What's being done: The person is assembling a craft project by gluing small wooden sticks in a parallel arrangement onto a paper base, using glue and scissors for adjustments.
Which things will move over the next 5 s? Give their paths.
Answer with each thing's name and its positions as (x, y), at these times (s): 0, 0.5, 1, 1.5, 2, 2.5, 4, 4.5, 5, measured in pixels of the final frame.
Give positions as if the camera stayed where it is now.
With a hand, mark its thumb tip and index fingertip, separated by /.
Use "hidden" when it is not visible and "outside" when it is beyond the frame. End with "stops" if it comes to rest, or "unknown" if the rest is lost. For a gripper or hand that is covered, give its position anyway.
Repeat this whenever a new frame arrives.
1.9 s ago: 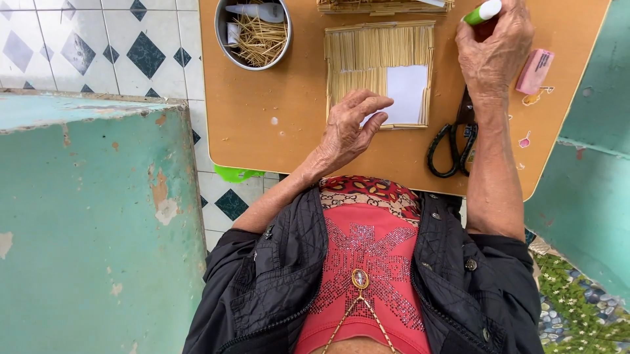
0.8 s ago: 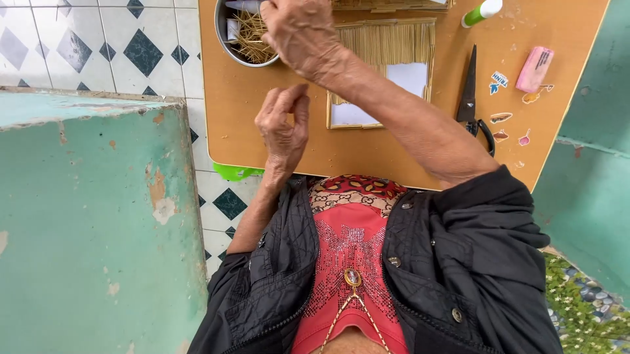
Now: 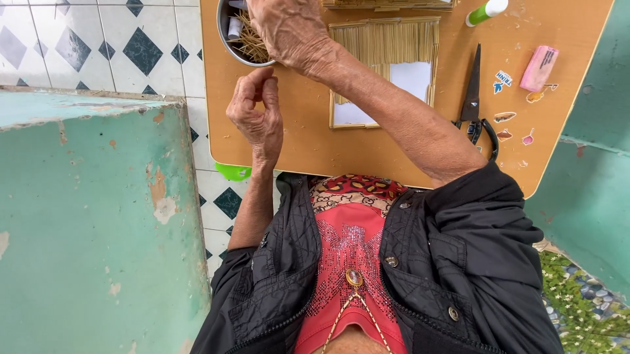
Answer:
small pink packet: (539, 68) (539, 68) (539, 68) (539, 68) (546, 66) (522, 91) hidden hidden hidden
few thin wooden sticks: hidden hidden hidden (449, 139) (442, 104) (452, 104) (450, 118) (448, 116) (456, 120)
left hand: (268, 77)/(272, 72) (247, 42)/(245, 29) (381, 95)/(376, 91) (444, 139)/(449, 140) (432, 116)/(435, 116) (443, 114)/(446, 110) (442, 124)/(448, 124) (428, 121)/(431, 124) (437, 123)/(438, 126)
right hand: (251, 8)/(264, 9) (247, 4)/(251, 13) (372, 89)/(381, 91) (453, 137)/(458, 137) (539, 61)/(563, 68) (516, 72)/(533, 77) (459, 102)/(475, 108) (469, 108)/(477, 110) (483, 93)/(483, 98)

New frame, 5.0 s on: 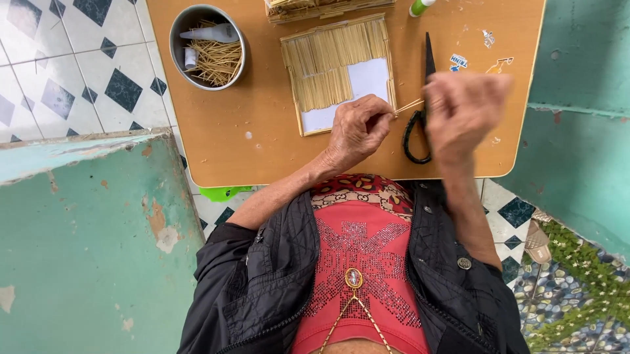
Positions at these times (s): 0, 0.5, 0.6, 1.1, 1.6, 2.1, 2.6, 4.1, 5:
black scissors: (426, 103) (426, 103) (426, 103) (426, 103) (426, 103) (431, 100) (455, 130) (548, 86) (537, 83)
few thin wooden sticks: (408, 106) (407, 98) (401, 99) (393, 66) (406, 79) (406, 54) (410, 49) (458, 65) (455, 52)
left hand: (391, 112)/(393, 115) (392, 105)/(395, 107) (399, 106)/(402, 103) (393, 78)/(393, 56) (411, 88)/(414, 82) (401, 64)/(402, 59) (407, 61)/(410, 58) (454, 76)/(456, 73) (452, 60)/(452, 59)
right hand: (426, 76)/(428, 81) (406, 106)/(417, 82) (403, 97)/(404, 96) (393, 62)/(397, 64) (411, 75)/(411, 75) (421, 136)/(452, 109) (458, 167)/(457, 142) (480, 138)/(539, 64) (481, 141)/(517, 70)

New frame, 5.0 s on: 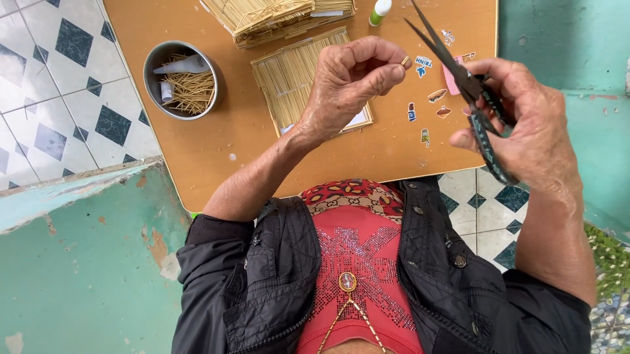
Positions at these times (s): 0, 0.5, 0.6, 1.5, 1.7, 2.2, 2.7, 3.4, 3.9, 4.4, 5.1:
black scissors: (469, 90) (449, 96) (449, 95) (509, 88) (483, 86) (452, 61) (414, 69) (434, 94) (436, 95) (443, 101) (454, 98)
few thin wooden sticks: (406, 63) (413, 70) (414, 70) (439, 80) (438, 71) (391, 61) (401, 90) (404, 56) (404, 66) (415, 70) (416, 71)
left hand: (403, 71)/(405, 69) (406, 77)/(411, 71) (408, 78)/(410, 73) (437, 85)/(438, 82) (432, 78)/(435, 77) (382, 62)/(386, 55) (393, 92)/(398, 91) (392, 69)/(398, 66) (395, 73)/(404, 68) (404, 74)/(415, 73) (407, 77)/(415, 73)
right hand: (445, 141)/(468, 71) (426, 147)/(453, 73) (425, 146)/(454, 73) (462, 104)/(486, 79) (432, 101)/(468, 69) (406, 63)/(446, 38) (404, 88)/(409, 51) (414, 140)/(430, 81) (412, 133)/(430, 81) (418, 132)/(429, 91) (432, 105)/(437, 94)

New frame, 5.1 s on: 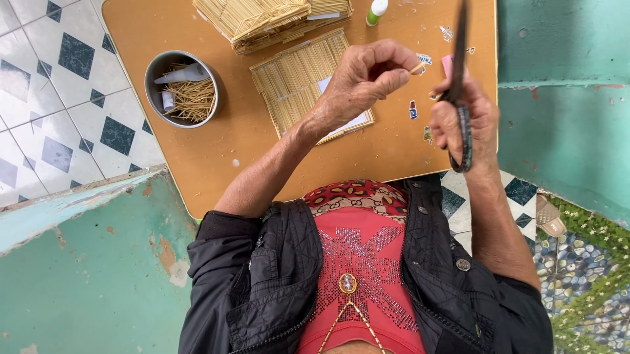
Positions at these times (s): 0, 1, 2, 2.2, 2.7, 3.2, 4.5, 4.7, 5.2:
black scissors: (457, 93) (412, 111) stops
few thin wooden sticks: (417, 68) (331, 117) (337, 114) (333, 113) (334, 113) (333, 107) (316, 115) (319, 95) (318, 95)
left hand: (408, 74)/(416, 70) (333, 120)/(331, 117) (338, 117)/(335, 113) (327, 104)/(329, 105) (325, 103)/(329, 108) (321, 106)/(326, 111) (306, 117)/(306, 119) stops
right hand: (434, 102)/(439, 90) (410, 144)/(429, 113) (347, 113)/(349, 122) (337, 113)/(341, 121) (338, 113)/(342, 124) (338, 113)/(345, 123) (326, 106)/(338, 112) (327, 102)/(339, 110) (331, 101)/(327, 105)

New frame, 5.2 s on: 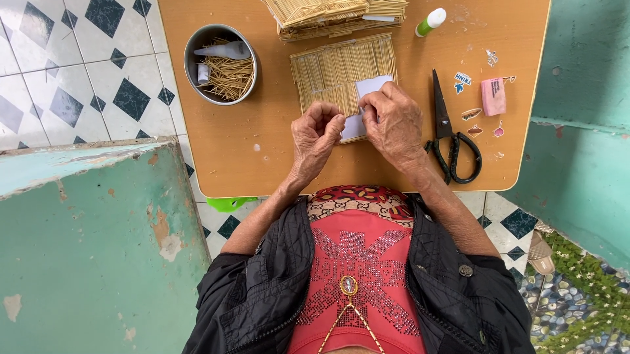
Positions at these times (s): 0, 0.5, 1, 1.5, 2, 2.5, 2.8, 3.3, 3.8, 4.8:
few thin wooden sticks: (356, 95) (355, 96) (354, 109) (354, 113) (357, 101) stops
left hand: (342, 115)/(341, 116) (342, 115)/(341, 116) (349, 106)/(348, 109) (354, 98)/(352, 98) (331, 97)/(335, 95) (333, 99)/(337, 96) (334, 100)/(338, 96) (336, 102)/(339, 98) (335, 102)/(339, 98) (241, 75)/(239, 70)
right hand: (368, 103)/(364, 107) (369, 102)/(362, 106) (355, 112)/(355, 112) (352, 112)/(361, 119) (361, 108)/(372, 116) (360, 105)/(372, 114) (372, 97)/(377, 106) (374, 99)/(365, 101) (369, 102)/(358, 95) (353, 113)/(353, 100)

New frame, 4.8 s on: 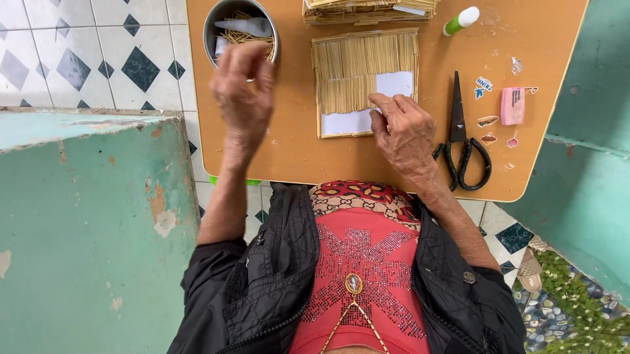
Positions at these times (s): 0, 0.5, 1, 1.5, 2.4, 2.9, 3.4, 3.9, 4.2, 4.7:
left hand: (266, 53)/(265, 48) (250, 55)/(247, 48) (256, 42)/(248, 46) (249, 41)/(245, 46) (236, 37)/(236, 41) (235, 38)/(239, 36) (226, 39)/(238, 32) (217, 38)/(224, 39) (202, 31)/(223, 36) (227, 40)/(239, 53)
right hand: (372, 107)/(374, 95) (406, 118)/(403, 112) (403, 119)/(402, 113) (401, 121)/(400, 116) (394, 126)/(394, 123) (393, 125)/(393, 124) (393, 125)/(394, 124) (395, 123)/(396, 125) (395, 123)/(396, 125) (401, 123)/(401, 123)

